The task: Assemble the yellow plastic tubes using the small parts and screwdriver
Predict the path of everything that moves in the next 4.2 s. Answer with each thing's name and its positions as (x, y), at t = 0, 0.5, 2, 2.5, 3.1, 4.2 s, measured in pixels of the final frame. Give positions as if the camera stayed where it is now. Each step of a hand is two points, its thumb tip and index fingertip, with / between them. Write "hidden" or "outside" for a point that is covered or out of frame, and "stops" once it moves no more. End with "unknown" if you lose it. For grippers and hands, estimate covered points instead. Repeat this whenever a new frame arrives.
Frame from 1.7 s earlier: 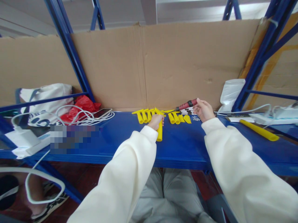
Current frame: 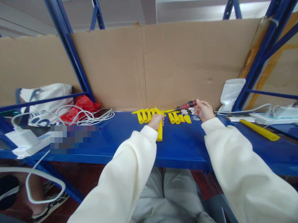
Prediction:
red and black screwdriver: (185, 106) (185, 107) (185, 106) (185, 107) (185, 107) (173, 122)
right hand: (194, 97)/(198, 103) (195, 96)/(199, 103) (191, 99)/(195, 103) (191, 98)/(197, 104) (193, 97)/(200, 103) (179, 119)/(182, 121)

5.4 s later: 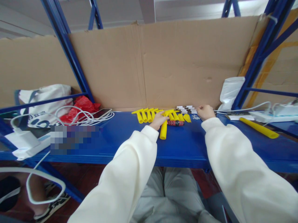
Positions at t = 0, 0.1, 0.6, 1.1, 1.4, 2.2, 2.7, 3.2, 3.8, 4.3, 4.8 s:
left hand: (171, 118)/(167, 111) (170, 119)/(167, 111) (169, 119)/(168, 112) (169, 120)/(168, 112) (170, 120)/(168, 112) (173, 120)/(172, 112) (174, 120)/(173, 112) (175, 121)/(174, 112) (175, 121)/(174, 112) (172, 118)/(172, 110) (172, 125)/(177, 115)
right hand: (197, 109)/(196, 111) (198, 111)/(196, 113) (198, 120)/(193, 118) (195, 119)/(192, 120) (193, 121)/(192, 123) (176, 115)/(178, 116) (176, 115)/(177, 116) (177, 115)/(178, 116) (178, 115)/(179, 116) (177, 112)/(179, 115) (178, 113)/(179, 115)

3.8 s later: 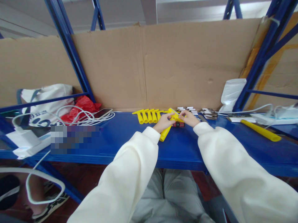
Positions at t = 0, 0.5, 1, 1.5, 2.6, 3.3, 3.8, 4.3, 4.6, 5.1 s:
left hand: (176, 122)/(175, 113) (173, 119)/(173, 111) (172, 126)/(178, 116) (169, 122)/(173, 110) (172, 119)/(170, 107) (173, 119)/(171, 109) (173, 119)/(171, 109) (177, 121)/(176, 110) stops
right hand: (179, 117)/(180, 117) (178, 113)/(179, 116) (178, 114)/(179, 116) (196, 113)/(192, 113) (195, 119)/(194, 120) (193, 119)/(192, 121) (194, 119)/(191, 120) (179, 110)/(183, 110) stops

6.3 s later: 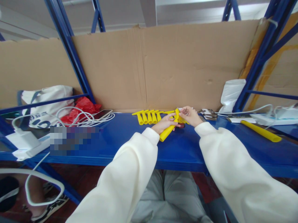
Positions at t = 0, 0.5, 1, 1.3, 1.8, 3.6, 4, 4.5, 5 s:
yellow T-shaped plastic tube: (171, 126) (169, 124) (164, 123) (163, 122) (162, 123) (165, 124) stops
red and black screwdriver: (180, 126) (180, 126) (173, 125) (173, 121) hidden (188, 105) (188, 105) (188, 105) (190, 105)
left hand: (179, 124)/(178, 113) (175, 120)/(174, 110) (166, 116)/(161, 109) (164, 116)/(159, 108) (164, 117)/(159, 110) (170, 119)/(169, 112) (169, 119)/(167, 112) (170, 120)/(170, 113) (170, 120)/(171, 113)
right hand: (177, 113)/(182, 112) (179, 113)/(183, 114) (176, 129)/(181, 127) (176, 120)/(182, 121) unknown

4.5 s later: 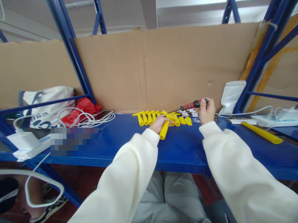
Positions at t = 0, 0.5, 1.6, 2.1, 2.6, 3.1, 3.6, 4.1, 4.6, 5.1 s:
left hand: (170, 121)/(170, 114) (170, 121)/(171, 114) (170, 120)/(166, 112) (167, 119)/(164, 111) stops

